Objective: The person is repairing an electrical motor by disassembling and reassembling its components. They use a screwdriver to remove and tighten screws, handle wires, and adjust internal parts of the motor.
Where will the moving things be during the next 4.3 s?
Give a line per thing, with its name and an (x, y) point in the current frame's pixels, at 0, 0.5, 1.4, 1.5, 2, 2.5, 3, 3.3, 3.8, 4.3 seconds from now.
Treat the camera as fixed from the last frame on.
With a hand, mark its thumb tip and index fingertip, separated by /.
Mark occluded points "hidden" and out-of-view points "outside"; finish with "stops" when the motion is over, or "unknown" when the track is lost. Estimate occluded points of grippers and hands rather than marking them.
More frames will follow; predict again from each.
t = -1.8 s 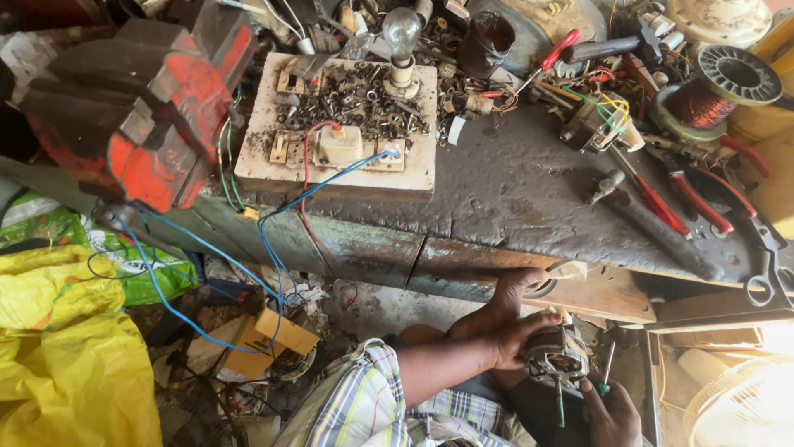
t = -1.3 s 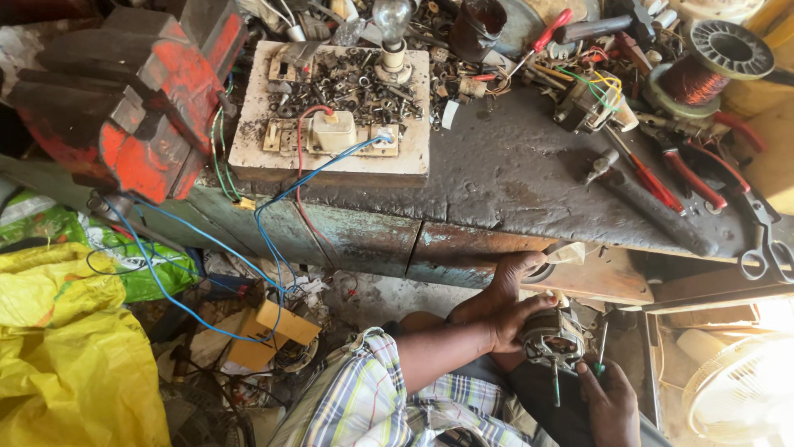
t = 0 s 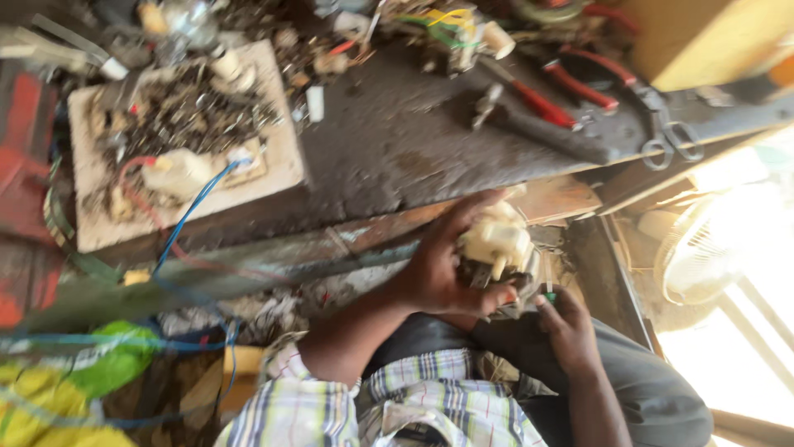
electric fan motor with cream plastic gearbox: (496, 258) (459, 156) (442, 151) (439, 151) (438, 148) (432, 156) (429, 153) (425, 165) stops
green-handled screwdriver: (550, 296) (545, 301) (545, 290) (537, 283) (464, 259) (471, 269) (470, 273) (453, 275) (440, 280) (464, 276)
left hand: (506, 293)/(497, 205) (463, 193)/(514, 119) (455, 183)/(444, 124) (455, 181)/(442, 121) (446, 174)/(433, 122) (447, 172)/(432, 123) (434, 173)/(422, 122) (429, 180)/(424, 139) (445, 190)/(425, 140) (449, 192)/(426, 142)
right hand: (538, 299)/(535, 292) (531, 304)/(532, 297) (534, 298)/(537, 283) (524, 289)/(527, 276) (464, 263)/(464, 256) (462, 275)/(474, 266) (463, 280)/(476, 272) (449, 286)/(460, 280) (436, 284)/(445, 280) (464, 284)/(467, 270)

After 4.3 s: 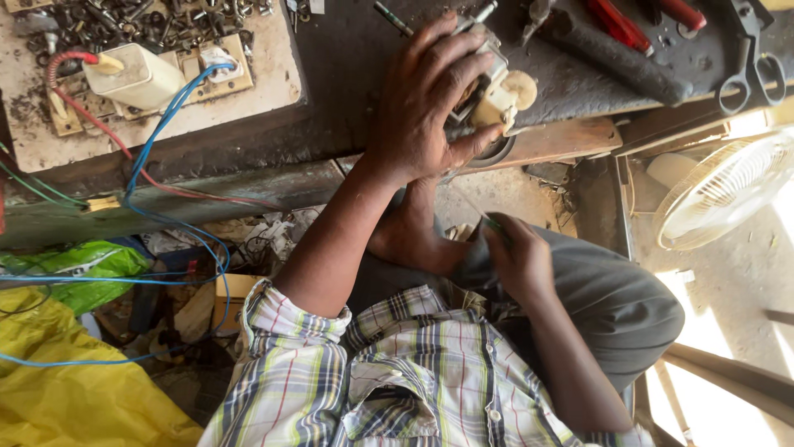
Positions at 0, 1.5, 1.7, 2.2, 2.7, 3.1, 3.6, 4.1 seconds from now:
green-handled screwdriver: (490, 222) (537, 160) (535, 162) (527, 163) (538, 157) (546, 142) (558, 153) (556, 136)
left hand: (504, 129)/(489, 55) (507, 141)/(488, 67) (507, 141)/(488, 67) (517, 145)/(482, 66) (518, 142)/(481, 68) (517, 137)/(487, 69) (520, 136)/(489, 74) (520, 130)/(492, 59)
right hand: (490, 232)/(494, 216) (529, 166)/(550, 157) (527, 168)/(549, 159) (520, 170)/(540, 161) (528, 160)/(552, 149) (548, 147)/(554, 157) (557, 153)/(586, 142) (598, 140)/(606, 132)

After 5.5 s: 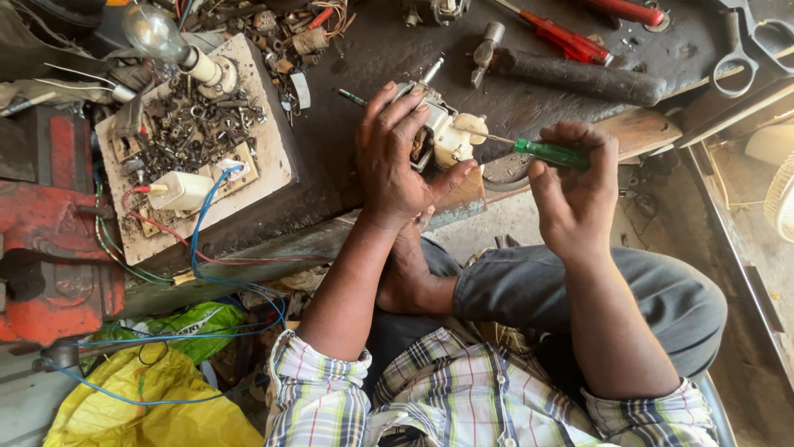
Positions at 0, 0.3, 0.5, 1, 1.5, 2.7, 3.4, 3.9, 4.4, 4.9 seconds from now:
green-handled screwdriver: (524, 145) (521, 149) (523, 148) (525, 152) (528, 152) (530, 163) (518, 162) (515, 169) (499, 170) (501, 166)
left hand: (474, 164)/(422, 110) (474, 163)/(422, 107) (476, 166)/(425, 107) (452, 130)/(458, 107) (450, 134)/(457, 117) (467, 176)/(461, 119) (472, 164)/(456, 117) (473, 165)/(452, 119) unknown
right hand: (542, 161)/(562, 137) (549, 160)/(557, 149) (541, 163)/(563, 144) (549, 152)/(557, 143) (545, 167)/(563, 146) (542, 174)/(561, 161) (529, 175)/(547, 166) (530, 179)/(543, 181) (509, 190)/(518, 188) (503, 179)/(525, 153)

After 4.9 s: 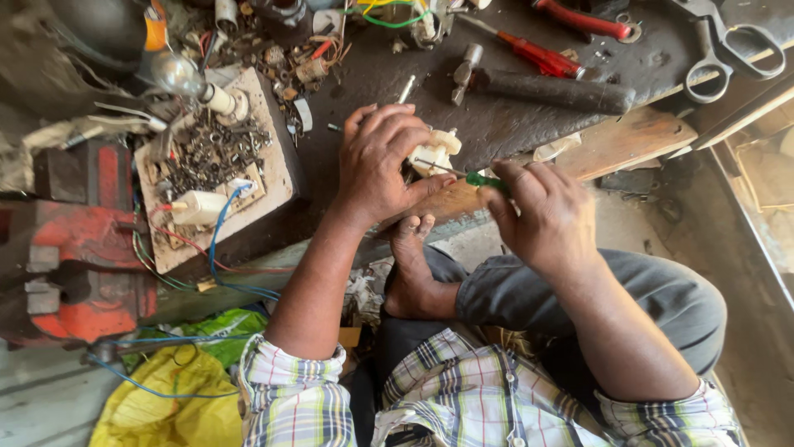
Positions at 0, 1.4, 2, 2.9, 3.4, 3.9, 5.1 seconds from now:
electric fan motor with cream plastic gearbox: (412, 148) (392, 156) (389, 162) (392, 159) (393, 158) (399, 161) (396, 169)
green-handled screwdriver: (475, 179) (462, 190) (475, 179) (488, 166) (482, 168) (530, 172) (529, 222)
left hand: (457, 182)/(430, 138) (451, 186)/(421, 138) (451, 184)/(421, 135) (453, 182)/(420, 131) (451, 182)/(420, 133) (448, 193)/(425, 130) (402, 190)/(401, 123)
right hand: (479, 192)/(495, 166) (482, 204)/(483, 198) (490, 192)/(508, 168) (504, 164)/(517, 146) (493, 175)/(508, 150) (548, 189)/(555, 174) (549, 227)/(546, 216)

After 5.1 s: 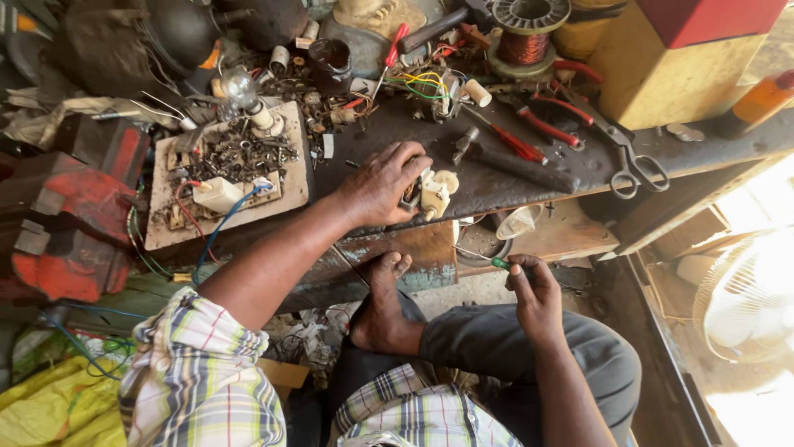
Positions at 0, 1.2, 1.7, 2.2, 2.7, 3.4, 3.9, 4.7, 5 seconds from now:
green-handled screwdriver: (499, 263) (495, 269) (499, 262) (495, 241) (464, 220) (463, 218) (453, 219) (464, 219) (458, 218)
left hand: (410, 212)/(427, 158) (431, 183)/(426, 173) (433, 154)/(415, 123) (436, 205)/(406, 149) (438, 206)/(405, 149) stops
right hand: (514, 268)/(511, 261) (509, 274)/(509, 266) (512, 266)/(514, 261) (514, 249)/(509, 243) (475, 228)/(476, 219) (473, 219)/(475, 221) (458, 227)/(463, 219) (473, 222)/(488, 206) (465, 226)/(479, 214)

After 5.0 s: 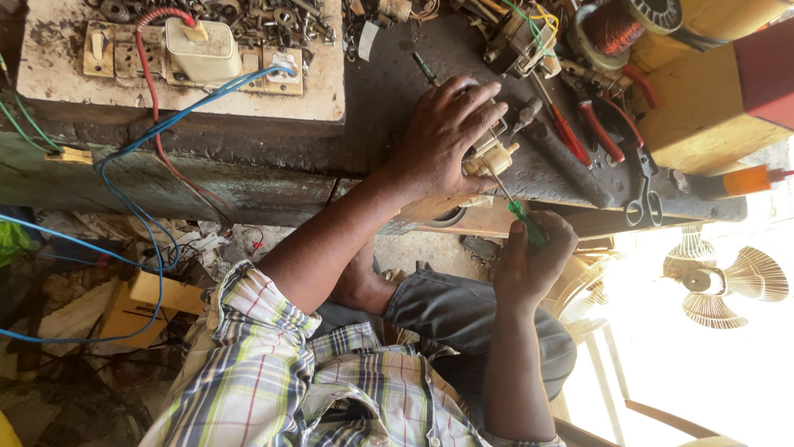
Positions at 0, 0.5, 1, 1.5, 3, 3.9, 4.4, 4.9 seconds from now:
electric fan motor with cream plastic gearbox: (479, 143) (482, 143) (482, 148) (500, 142) (481, 147) (490, 275) (498, 268) (497, 268)
green-handled screwdriver: (516, 207) (518, 209) (533, 247) (491, 302) (475, 325) (509, 376) (496, 363) (483, 364)
left hand: (498, 190)/(500, 102) (500, 189)/(505, 104) (503, 186)/(501, 111) (513, 189)/(519, 98) (493, 154)/(483, 93) (474, 266)/(479, 219) (493, 284)/(473, 224) (493, 285)/(473, 220)
right hand: (523, 221)/(542, 214) (531, 221)/(543, 214) (539, 257)/(528, 243) (504, 313)/(491, 303) (483, 339)/(473, 321) (503, 384)/(521, 371) (493, 379)/(503, 367) (473, 384)/(480, 383)

